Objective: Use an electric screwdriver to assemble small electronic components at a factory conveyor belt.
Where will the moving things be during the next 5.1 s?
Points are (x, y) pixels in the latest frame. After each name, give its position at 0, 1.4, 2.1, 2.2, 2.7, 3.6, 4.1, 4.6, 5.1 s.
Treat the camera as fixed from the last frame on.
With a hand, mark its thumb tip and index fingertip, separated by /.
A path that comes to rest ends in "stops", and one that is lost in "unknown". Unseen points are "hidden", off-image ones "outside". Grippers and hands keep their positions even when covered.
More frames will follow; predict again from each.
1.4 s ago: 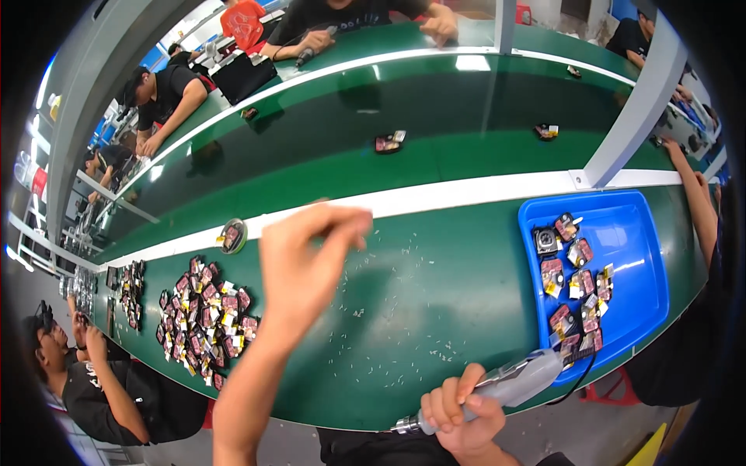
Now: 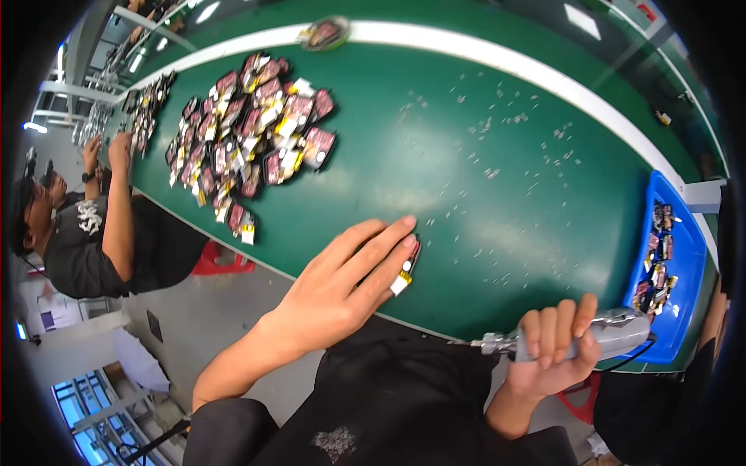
grey electric screwdriver: (571, 339) (482, 373) (482, 379) (479, 378) (486, 378) (502, 307) (456, 296) (585, 341) (559, 332)
black casing with red circuit board and battery: (404, 261) (415, 297) (412, 297) (410, 297) (412, 297) (414, 303) (416, 299) (264, 164) hidden
left hand: (381, 280)/(412, 243) (392, 311)/(398, 286) (384, 324)/(402, 285) (382, 324)/(402, 286) (385, 317)/(401, 286) (394, 303)/(401, 288) (390, 309)/(400, 286) (269, 181)/(262, 141) (386, 114)/(398, 88)
right hand: (588, 332)/(579, 330) (469, 375)/(462, 363) (439, 386)/(429, 358) (430, 392)/(420, 365) (437, 382)/(430, 363) (540, 331)/(550, 314) (453, 339)/(475, 309) (580, 345)/(579, 329) (552, 336)/(543, 328)

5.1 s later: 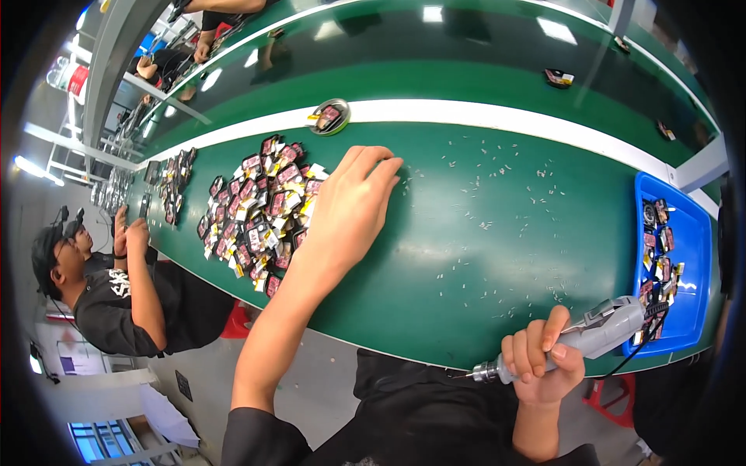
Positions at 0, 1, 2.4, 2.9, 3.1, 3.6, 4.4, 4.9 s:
grey electric screwdriver: (565, 344) (578, 344) (571, 349) (592, 335) (584, 336) (584, 342) (565, 346) (504, 381)
black casing with red circuit board and battery: (558, 78) (558, 78) (558, 78) (558, 78) (558, 78) (490, 61) (429, 305) (417, 315)
tiny silver screw: hidden (442, 316) (461, 351) (478, 336) (472, 344) (484, 346) (451, 359) (396, 389)
left hand: (390, 184)/(396, 160) (432, 319)/(433, 313) (459, 352)/(457, 354) (432, 271)/(429, 253) (446, 146)/(437, 162) (483, 70)/(476, 51) (395, 330)/(409, 301) (408, 319)/(418, 302)
right hand: (560, 349)/(551, 344) (586, 346)/(578, 340) (610, 344)/(611, 332) (623, 323)/(615, 316) (590, 334)/(583, 326) (562, 342)/(553, 336) (567, 339)/(565, 335) (487, 382)/(487, 374)

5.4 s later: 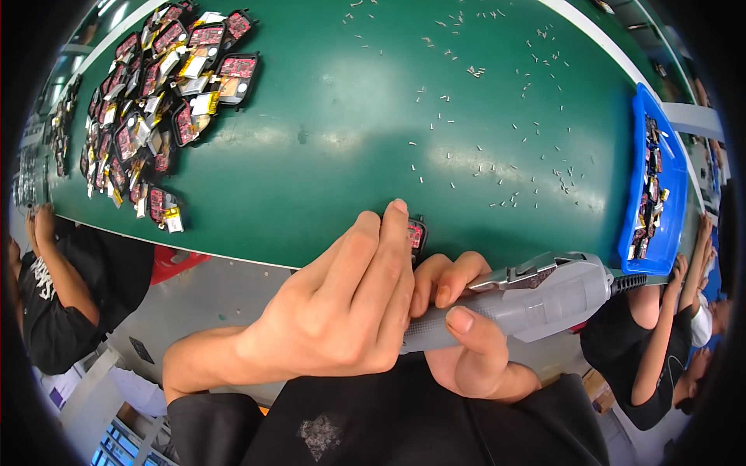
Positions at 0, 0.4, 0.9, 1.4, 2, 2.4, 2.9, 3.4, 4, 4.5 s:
grey electric screwdriver: (504, 308) (595, 281) (559, 238) (601, 250) (582, 405) outside (567, 447) (634, 333) (615, 299) (610, 293)
black casing with red circuit board and battery: (414, 239) (411, 248) (417, 249) (414, 248) (92, 76) hidden hidden hidden hidden hidden
tiny silver screw: (401, 302) (429, 266) (415, 236) hidden hidden hidden hidden hidden hidden hidden
left hand: (382, 257)/(388, 229) (366, 258)/(382, 235) (377, 254)/(385, 237) (371, 282)/(390, 241) (124, 87)/(108, 61) (353, 153)/(384, 119) (367, 140)/(392, 126) (388, 226)/(388, 233) (379, 250)/(379, 273) (411, 248)/(419, 246)
right hand: (460, 314)/(446, 297) (676, 293)/(654, 271) (650, 241)/(626, 237) (582, 285)/(570, 261) unknown

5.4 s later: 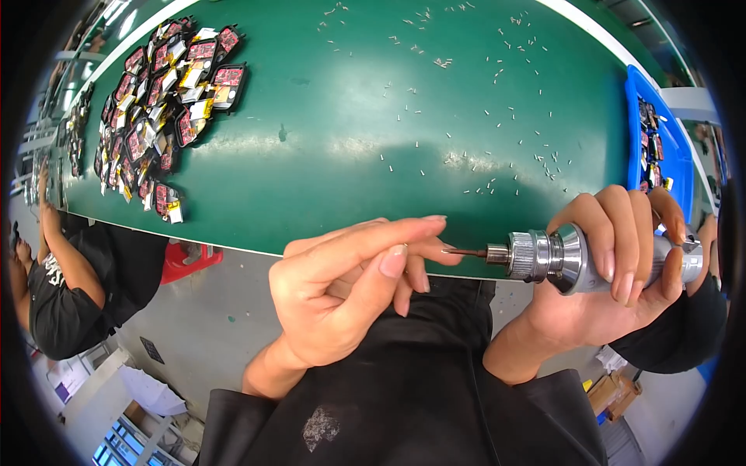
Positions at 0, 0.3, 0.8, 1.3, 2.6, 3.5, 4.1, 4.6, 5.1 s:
grey electric screwdriver: (606, 259) (608, 263) (596, 264) (586, 276) (586, 240) (527, 293) (453, 299) (502, 297) (521, 247)
black casing with red circuit board and battery: hidden hidden hidden hidden outside (370, 227) (394, 234) (392, 247) (398, 258)
tiny silver screw: (446, 250) (451, 265) (432, 270) (423, 281) (437, 255) (343, 327) hidden hidden (373, 242)
left hand: (397, 246)/(430, 212) (408, 259)/(426, 230) (413, 279)/(431, 278) (421, 282)/(422, 285) outside (319, 249)/(353, 199) (349, 250)/(345, 223) (326, 263)/(343, 228) (333, 259)/(350, 231)
right hand: (677, 261)/(679, 237) (684, 265)/(678, 251) (675, 265)/(670, 247) (663, 274)/(659, 255) (575, 234)/(565, 227) (535, 296)/(519, 286) (404, 311)/(397, 286) (521, 298)/(507, 283) (620, 281)/(605, 242)

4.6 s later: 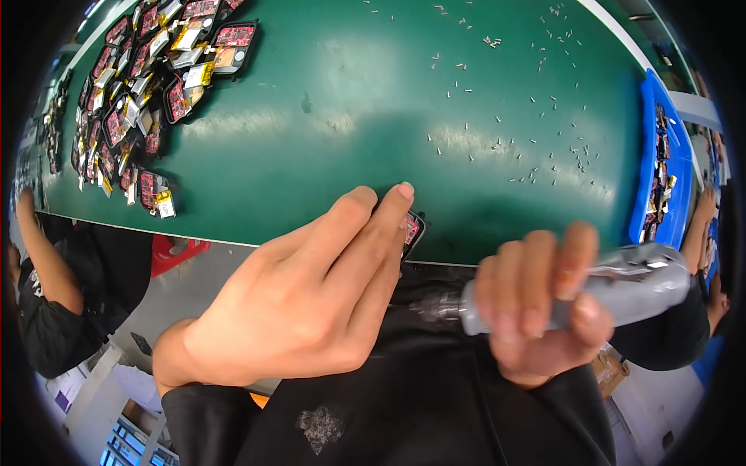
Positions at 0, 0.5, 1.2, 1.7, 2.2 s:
grey electric screwdriver: (565, 295) (591, 248) (566, 247) (634, 253) (610, 233)
black casing with red circuit board and battery: (410, 233) (411, 244) (416, 248) (367, 209) hidden
left hand: (352, 257)/(377, 219) (360, 253)/(384, 222) (363, 266)/(385, 222) (330, 235)/(341, 182) (250, 39)/outside
right hand: (586, 297)/(567, 281) (678, 287)/(664, 250) (657, 312)/(617, 270) (661, 290)/(647, 253) (623, 231)/(611, 227)

